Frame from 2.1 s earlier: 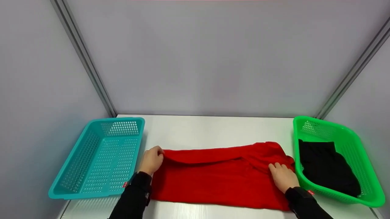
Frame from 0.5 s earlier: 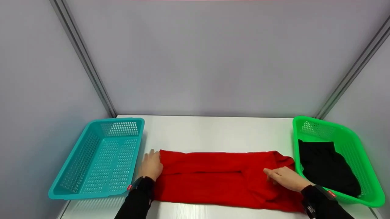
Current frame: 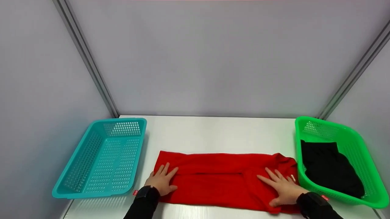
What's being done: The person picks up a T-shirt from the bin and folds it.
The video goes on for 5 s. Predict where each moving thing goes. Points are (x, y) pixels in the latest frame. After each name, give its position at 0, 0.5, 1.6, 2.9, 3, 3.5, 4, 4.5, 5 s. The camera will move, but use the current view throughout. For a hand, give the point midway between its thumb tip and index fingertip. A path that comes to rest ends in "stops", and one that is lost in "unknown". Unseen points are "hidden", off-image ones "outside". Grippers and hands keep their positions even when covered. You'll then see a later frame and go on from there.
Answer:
left hand: (176, 178) (175, 178) (172, 178) (164, 182) (164, 182) (164, 182) (164, 181) (166, 180) (168, 182)
right hand: (260, 190) (255, 195) (249, 192) (270, 166) (269, 164) unknown

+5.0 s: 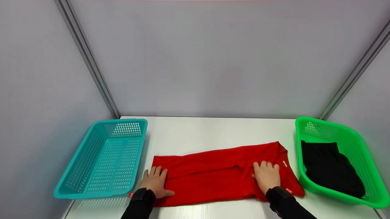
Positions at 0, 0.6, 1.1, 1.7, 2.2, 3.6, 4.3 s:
red T-shirt: (224, 176) (221, 169) (218, 170) (221, 163) (224, 159) (226, 152) (226, 154)
left hand: (169, 182) (178, 186) (193, 192) (204, 196) (211, 199) (214, 183) (221, 188)
right hand: (254, 172) (236, 172) (234, 174) (225, 174) unknown

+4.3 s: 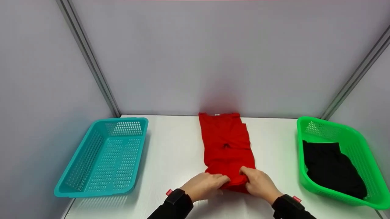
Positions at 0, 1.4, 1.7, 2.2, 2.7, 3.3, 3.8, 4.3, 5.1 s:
red T-shirt: (227, 153) (228, 155) (228, 157) (227, 156) (226, 156) (225, 156) (224, 156) (224, 155) (228, 171)
left hand: (222, 188) (218, 171) (214, 154) (208, 148) (212, 168) (207, 179) (207, 188) (204, 181) (204, 162)
right hand: (244, 179) (251, 170) (246, 155) (243, 148) (243, 170) (247, 170) (241, 187) (249, 183) (254, 164)

